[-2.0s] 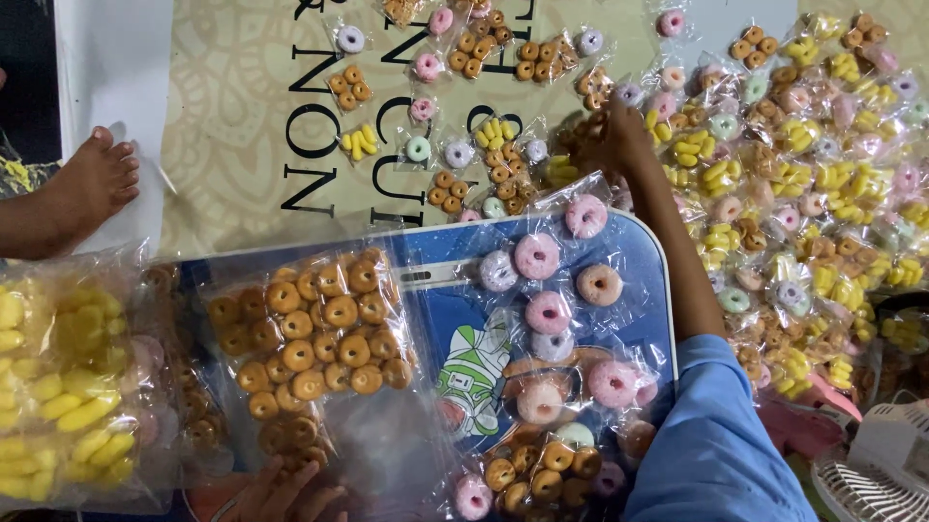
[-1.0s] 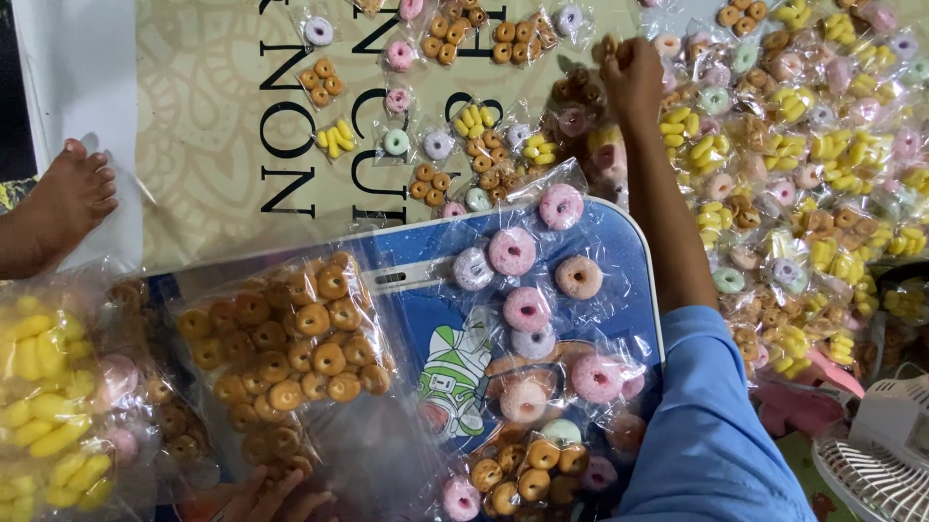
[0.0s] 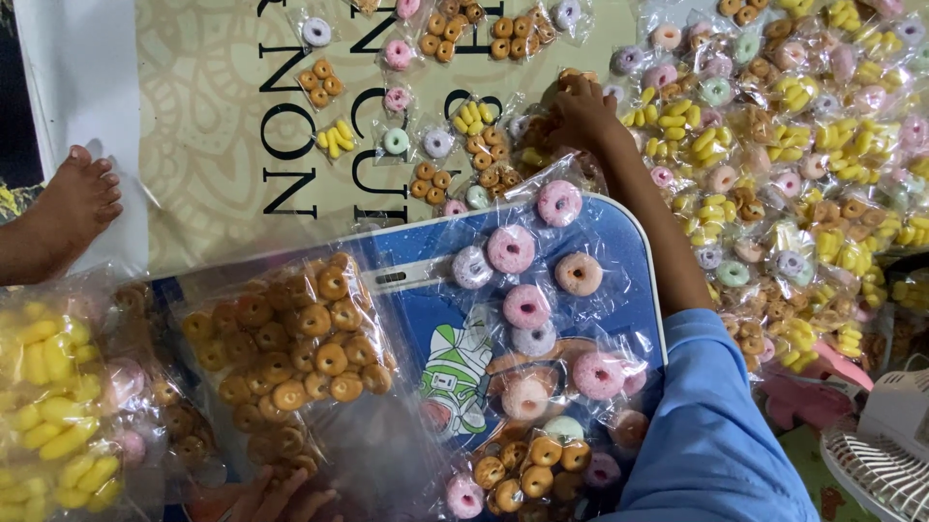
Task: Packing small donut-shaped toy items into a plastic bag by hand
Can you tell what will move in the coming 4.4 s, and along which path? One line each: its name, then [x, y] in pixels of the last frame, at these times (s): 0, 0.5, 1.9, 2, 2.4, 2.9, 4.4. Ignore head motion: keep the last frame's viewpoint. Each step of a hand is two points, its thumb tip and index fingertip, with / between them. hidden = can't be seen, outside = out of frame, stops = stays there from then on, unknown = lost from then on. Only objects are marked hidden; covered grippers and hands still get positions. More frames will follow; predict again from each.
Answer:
bunch of wrapped brown mini donut packets: [570, 90] [553, 108] outside outside outside outside outside
left hand: [312, 503]/[343, 507] [333, 512]/[326, 492] outside outside outside outside outside
right hand: [555, 139]/[547, 112] [559, 118]/[571, 96] outside outside outside outside/[557, 521] outside

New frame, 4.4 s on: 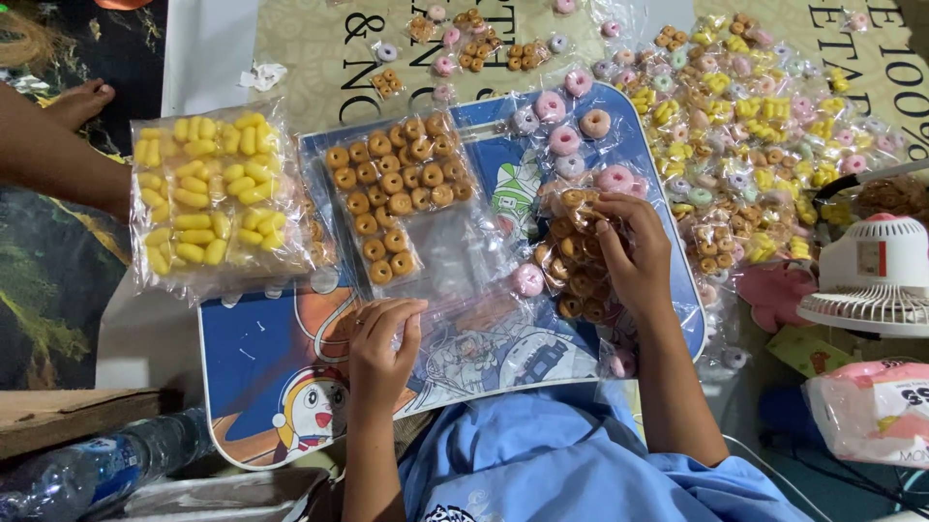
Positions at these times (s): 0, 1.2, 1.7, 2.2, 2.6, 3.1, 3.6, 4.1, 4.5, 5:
right hand: [602, 218]/[597, 203] [603, 217]/[597, 203] [605, 216]/[598, 202] [604, 216]/[598, 202] [603, 217]/[598, 203] [603, 217]/[598, 202] [603, 216]/[598, 203] [599, 221]/[597, 206] [664, 237]/[669, 204] [726, 239]/[729, 215]

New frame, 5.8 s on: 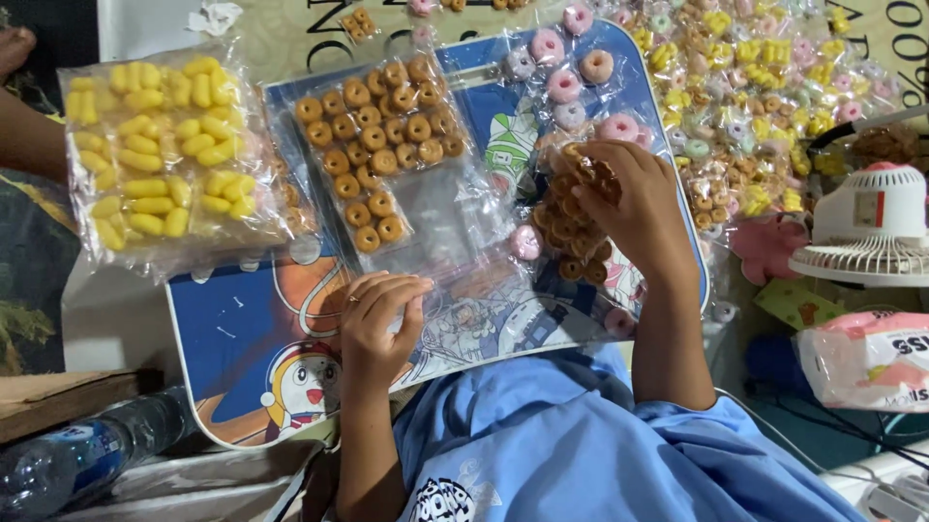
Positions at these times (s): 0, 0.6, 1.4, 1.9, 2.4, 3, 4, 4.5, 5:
small clear packet of brown mini donuts: [584, 162] [625, 165] [499, 203] [491, 195] [495, 200] [492, 200] [491, 198] [481, 194] [783, 93]
left hand: [419, 293]/[431, 291] [422, 296]/[437, 287] [477, 210]/[464, 189] [474, 211]/[464, 194] [482, 216]/[469, 191] [479, 214]/[463, 192] [479, 216]/[456, 188] [473, 216]/[449, 191] [596, 353]/[617, 321]
right hand: [574, 191]/[580, 151] [656, 166]/[651, 149] [525, 185]/[524, 170] [511, 203]/[514, 173] [510, 207]/[519, 174] [497, 207]/[504, 171] [510, 205]/[519, 161] [505, 210]/[517, 172] [760, 142]/[823, 109]

